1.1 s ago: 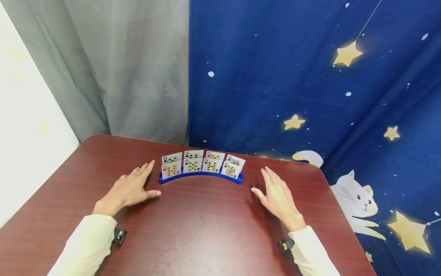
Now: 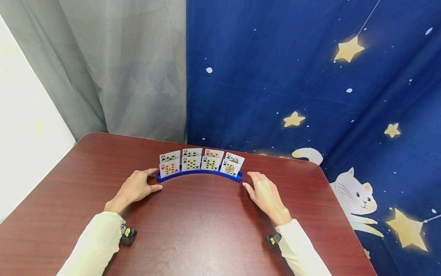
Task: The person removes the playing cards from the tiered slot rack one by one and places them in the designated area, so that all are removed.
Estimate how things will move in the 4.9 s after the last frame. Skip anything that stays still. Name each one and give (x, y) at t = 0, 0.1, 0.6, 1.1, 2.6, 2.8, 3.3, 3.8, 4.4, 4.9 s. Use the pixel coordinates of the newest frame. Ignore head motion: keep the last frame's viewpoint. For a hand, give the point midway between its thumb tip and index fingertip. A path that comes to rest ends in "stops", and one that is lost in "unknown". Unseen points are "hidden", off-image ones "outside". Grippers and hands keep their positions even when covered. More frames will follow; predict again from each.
queen of spades playing card: (230, 168) (230, 168) (230, 168) (230, 168) (252, 162) (260, 161) (255, 174) (251, 177) stops
right hand: (242, 179) (240, 178) (236, 173) (234, 172) (257, 164) (264, 161) (260, 172) (256, 176) stops

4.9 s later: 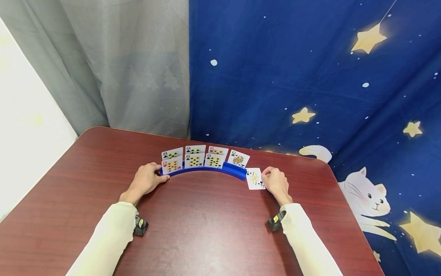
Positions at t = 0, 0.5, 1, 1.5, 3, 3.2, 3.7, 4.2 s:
black queen playing card: (238, 159) (238, 159) (238, 160) (239, 160) (266, 164) (269, 166) (274, 174) (274, 179)
right hand: (260, 176) (249, 164) (243, 165) (243, 163) (271, 165) (274, 166) (280, 172) (280, 178)

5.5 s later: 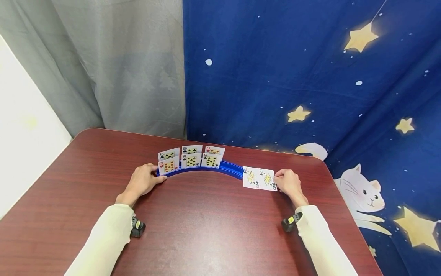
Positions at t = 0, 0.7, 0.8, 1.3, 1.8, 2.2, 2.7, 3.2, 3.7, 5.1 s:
nine of spades playing card: (211, 161) (211, 161) (211, 161) (211, 161) (211, 161) (211, 161) (210, 163) (213, 162) (226, 162) (253, 164)
right hand: (272, 178) (251, 167) (247, 166) (226, 163) (217, 163) (215, 163) (215, 164) (219, 160) (232, 161) (259, 162)

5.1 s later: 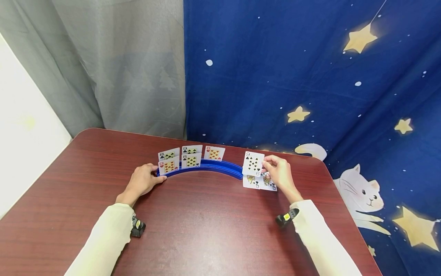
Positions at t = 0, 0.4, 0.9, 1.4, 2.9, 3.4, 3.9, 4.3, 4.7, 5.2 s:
nine of spades playing card: (253, 164) (261, 165) (271, 170) (280, 176) (284, 181) stops
right hand: (258, 162) (267, 162) (277, 166) (286, 172) (289, 178) (288, 176) (271, 169) (253, 164) (234, 160) (216, 157)

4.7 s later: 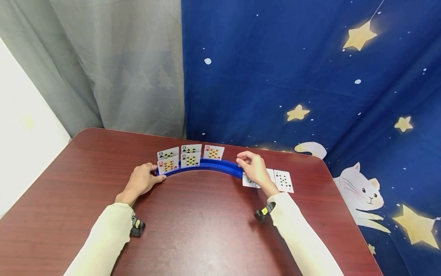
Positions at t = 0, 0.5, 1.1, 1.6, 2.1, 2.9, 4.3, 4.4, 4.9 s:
red nine playing card: (214, 153) (214, 153) (214, 154) (215, 156) (223, 157) (251, 160) (290, 175) (292, 176) (303, 183)
right hand: (233, 159) (215, 156) (216, 156) (218, 155) (227, 157) (255, 158) (297, 172) (299, 174) (309, 178)

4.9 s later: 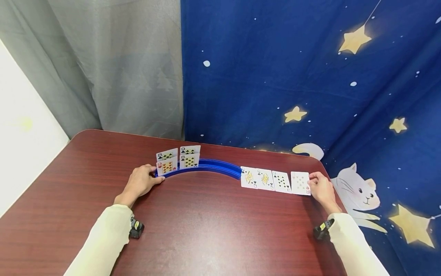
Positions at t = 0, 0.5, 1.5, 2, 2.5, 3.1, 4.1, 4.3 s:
right hand: (307, 179) (303, 179) (294, 173) (267, 167) (245, 166) (221, 165) (193, 161) (193, 163)

